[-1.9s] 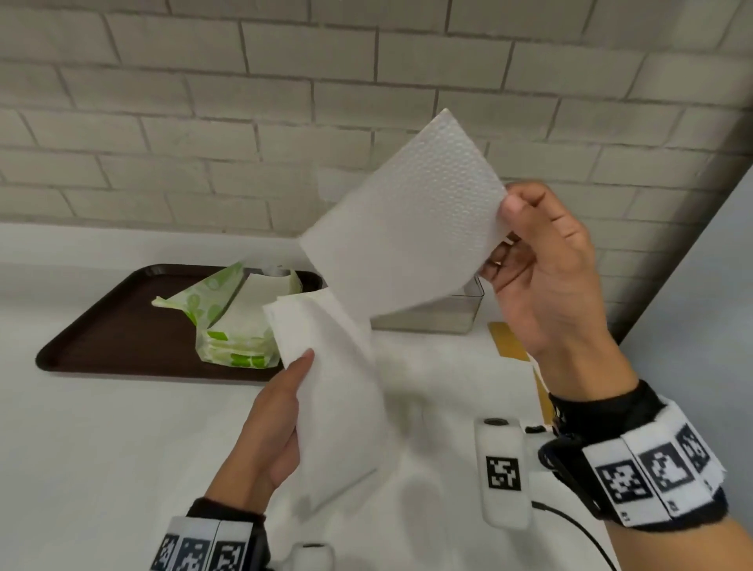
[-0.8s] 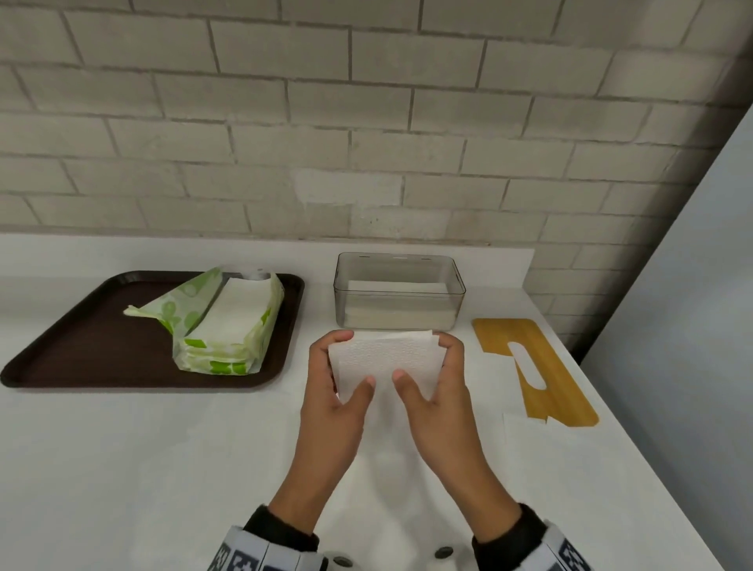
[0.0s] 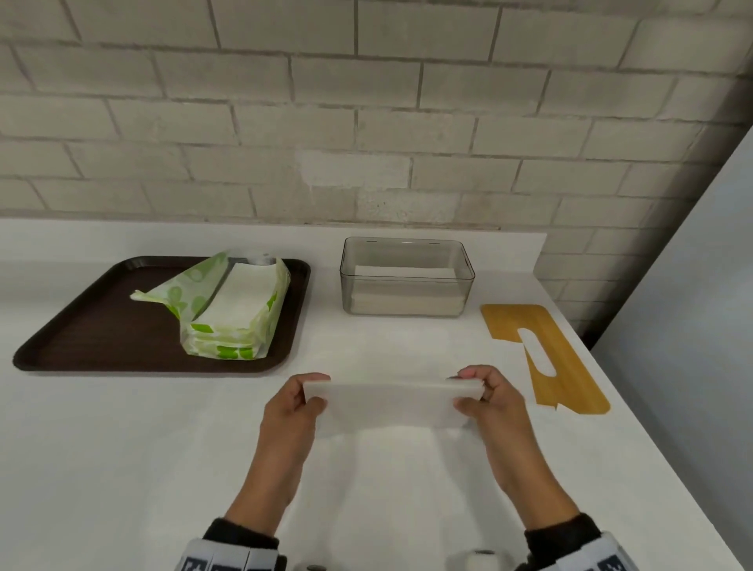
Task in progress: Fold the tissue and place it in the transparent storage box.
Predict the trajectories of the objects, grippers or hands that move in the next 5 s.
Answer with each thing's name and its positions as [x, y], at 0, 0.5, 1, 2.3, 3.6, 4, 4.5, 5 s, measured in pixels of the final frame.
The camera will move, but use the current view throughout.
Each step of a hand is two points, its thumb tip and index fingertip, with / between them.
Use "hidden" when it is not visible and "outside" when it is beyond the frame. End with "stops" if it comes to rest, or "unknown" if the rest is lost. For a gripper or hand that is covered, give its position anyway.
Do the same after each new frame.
stack of white folded tissues: [392, 403] [394, 404] [405, 358] [279, 411] [404, 433] [366, 423] [369, 440] [368, 432]
white tissue sheet: [504, 363] [504, 363] [504, 363] [504, 363] [504, 363] [504, 363] [505, 374] [470, 330]
left hand: [323, 398]/[333, 378] [335, 393]/[334, 384] [384, 348]/[383, 333] [254, 389]/[255, 367] [389, 399]/[394, 379] [355, 397]/[360, 376] [358, 410]/[364, 391] [354, 391]/[365, 381]
right hand: [455, 404]/[454, 379] [454, 388]/[455, 373] [407, 351]/[415, 328] [390, 377]/[414, 368] [455, 354]/[458, 337] [487, 409]/[515, 411] [472, 408]/[484, 401] [481, 309]/[468, 293]

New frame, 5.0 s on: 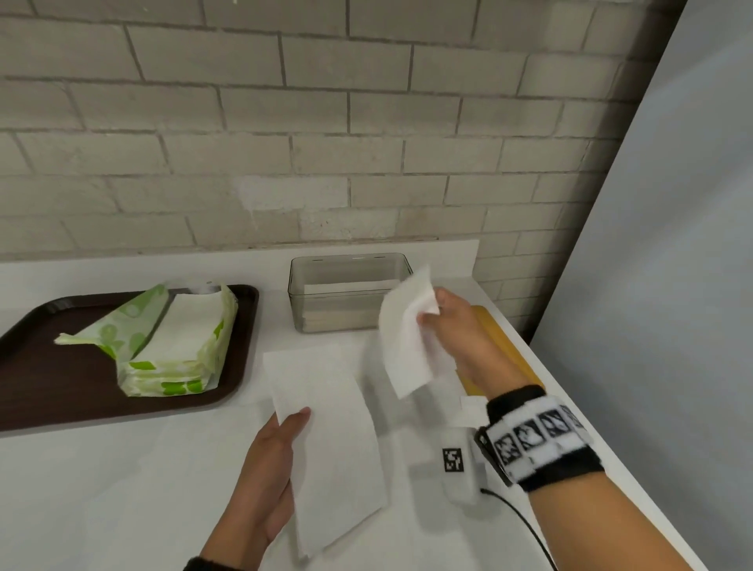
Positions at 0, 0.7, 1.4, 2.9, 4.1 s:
stack of white folded tissues: [327, 445] [363, 398] [345, 413] [373, 398] [364, 381]
left hand: [310, 407]/[320, 396] [346, 382]/[341, 355] [317, 358]/[299, 342] [358, 377]/[360, 355] [362, 367]/[351, 356]
right hand: [422, 314]/[409, 300] [375, 377]/[371, 359] [370, 458]/[361, 422] [376, 362]/[416, 305] [510, 441]/[539, 429]

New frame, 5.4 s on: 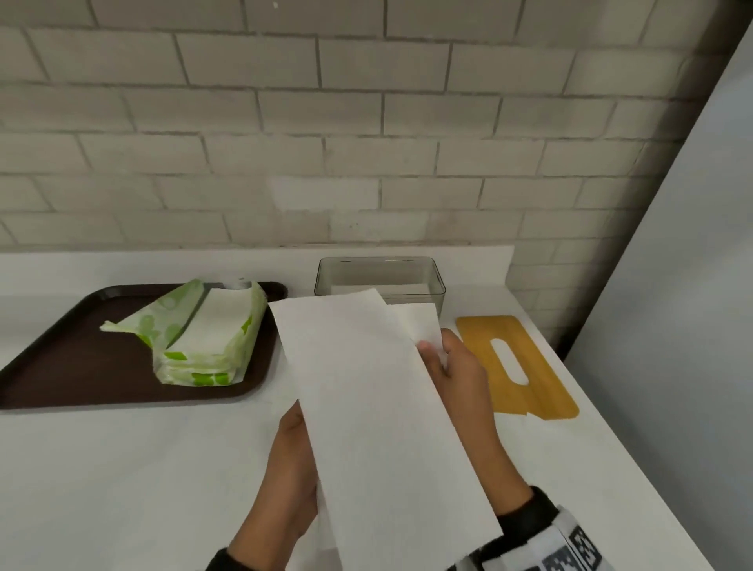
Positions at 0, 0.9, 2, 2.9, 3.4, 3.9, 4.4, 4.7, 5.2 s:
stack of white folded tissues: [379, 418] [353, 434] [373, 393] [404, 394] [395, 344] [385, 367] [443, 351] [468, 355] [383, 245]
stack of white folded tissues: hidden hidden hidden hidden hidden hidden [309, 459] [320, 459] [344, 408]
left hand: [346, 420]/[352, 425] [346, 405]/[349, 373] [311, 399]/[311, 378] [363, 461]/[366, 418] [369, 338]/[368, 322] [367, 403]/[366, 366] [329, 424]/[363, 421] [344, 421]/[352, 415] [327, 404]/[329, 407]
right hand: [419, 338]/[420, 360] [385, 380]/[412, 354] [440, 396]/[444, 382] [437, 361]/[446, 342] [405, 332]/[410, 309] [391, 389]/[394, 362] [460, 354]/[459, 331] [486, 363]/[484, 337] [395, 237]/[379, 228]

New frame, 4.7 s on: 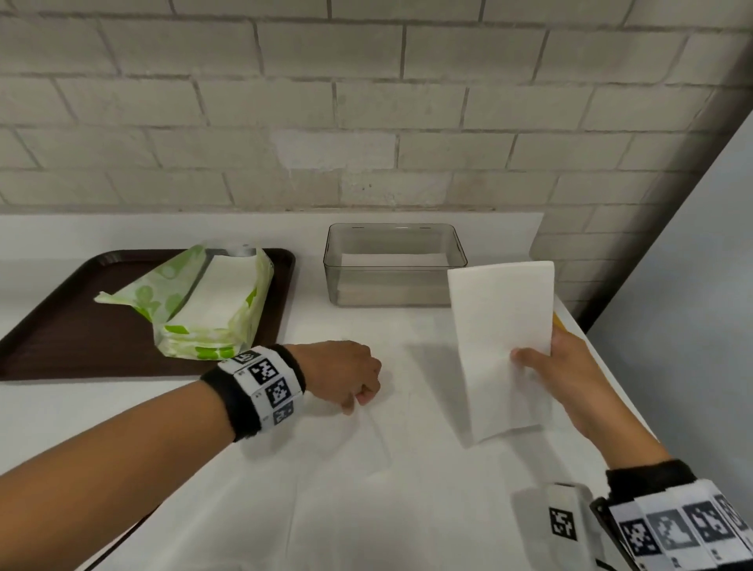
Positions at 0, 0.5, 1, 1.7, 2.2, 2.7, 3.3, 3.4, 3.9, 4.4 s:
stack of white folded tissues: [504, 350] [401, 218] [378, 257] [392, 267] stops
stack of white folded tissues: [329, 441] [356, 393] [335, 405] [301, 437] [304, 405] [327, 400] [358, 435] [361, 426] [306, 451] [298, 451]
white tissue sheet: hidden hidden hidden [457, 444] [452, 474] [440, 421] [410, 405] [384, 415] hidden hidden
left hand: [355, 402]/[363, 395] [337, 388]/[339, 394] [339, 439]/[324, 413] [287, 402]/[300, 399] [288, 385]/[303, 366] [306, 375]/[307, 360] [334, 375]/[360, 363] [320, 361]/[357, 355] [295, 426]/[301, 376] [281, 424]/[292, 390]
right hand: [513, 348]/[511, 318] [413, 202]/[394, 192] [403, 264]/[398, 254] [451, 443]/[444, 397] [454, 393]/[454, 378] [425, 335]/[430, 337] [374, 281]/[367, 291] [373, 292]/[364, 296] [448, 355]/[452, 339] [430, 408]/[452, 376]

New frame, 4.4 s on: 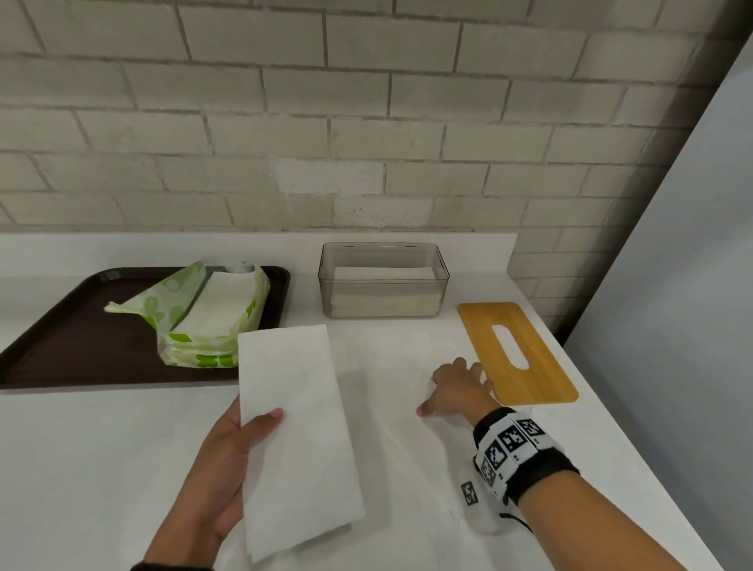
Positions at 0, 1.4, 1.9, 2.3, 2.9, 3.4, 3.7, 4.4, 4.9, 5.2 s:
stack of white folded tissues: [299, 438] [278, 430] [287, 428] [336, 426] [383, 355] [351, 378] [371, 373] [369, 403] [276, 409] [260, 419]
white tissue sheet: hidden [414, 416] [400, 357] hidden hidden hidden hidden hidden hidden hidden
left hand: [284, 413]/[294, 384] [269, 408]/[276, 390] [261, 395]/[275, 384] [313, 374]/[333, 370] [362, 356]/[368, 336] [338, 354]/[324, 332] [290, 382]/[285, 365] [318, 433]/[316, 416] [259, 391]/[263, 382] [239, 401]/[243, 392]
right hand: [418, 408]/[439, 380] [403, 409]/[427, 382] [403, 305]/[392, 300] [345, 370]/[362, 383] [387, 358]/[407, 328] [385, 440]/[381, 417] [448, 364]/[444, 354] [428, 362]/[427, 352] [385, 407]/[399, 404] [365, 438]/[396, 405]

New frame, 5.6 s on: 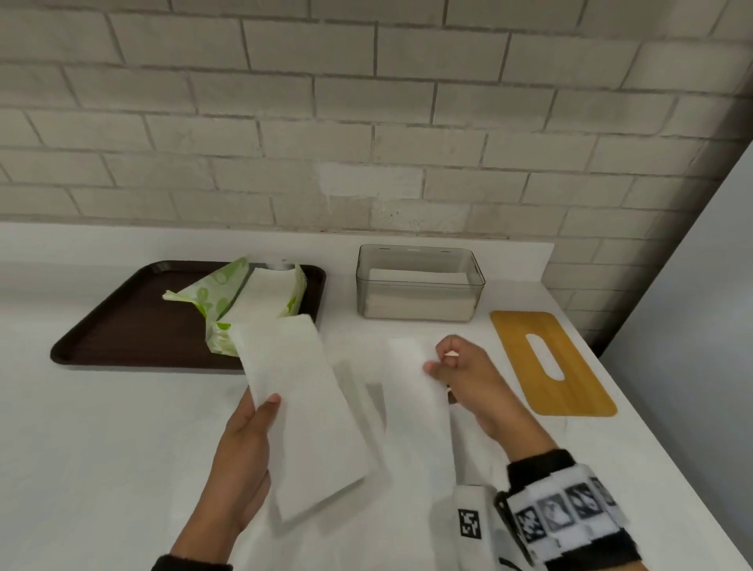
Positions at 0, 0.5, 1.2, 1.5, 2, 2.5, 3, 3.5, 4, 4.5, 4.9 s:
stack of white folded tissues: [304, 412] [383, 413] [411, 368] [398, 384] [397, 398] [396, 403] [407, 345] [411, 350] [403, 359] [306, 398] [300, 420]
white tissue sheet: [419, 418] [391, 427] hidden hidden hidden hidden hidden hidden hidden hidden hidden
left hand: [279, 390]/[285, 366] [352, 375]/[381, 372] [398, 364]/[395, 335] [382, 347]/[372, 329] [333, 399]/[332, 376] [344, 411]/[340, 404] [393, 346]/[387, 320] [391, 348]/[392, 333] [399, 381]/[386, 354] [293, 381]/[283, 351] [287, 402]/[281, 377]
right hand: [424, 363]/[432, 362] [415, 312]/[411, 312] [423, 357]/[435, 338] [404, 403]/[417, 372] [460, 393]/[460, 371] [458, 378]/[457, 368] [421, 345]/[420, 316] [424, 349]/[434, 324] [422, 385]/[411, 353] [419, 396]/[424, 399] [375, 409]/[398, 395]

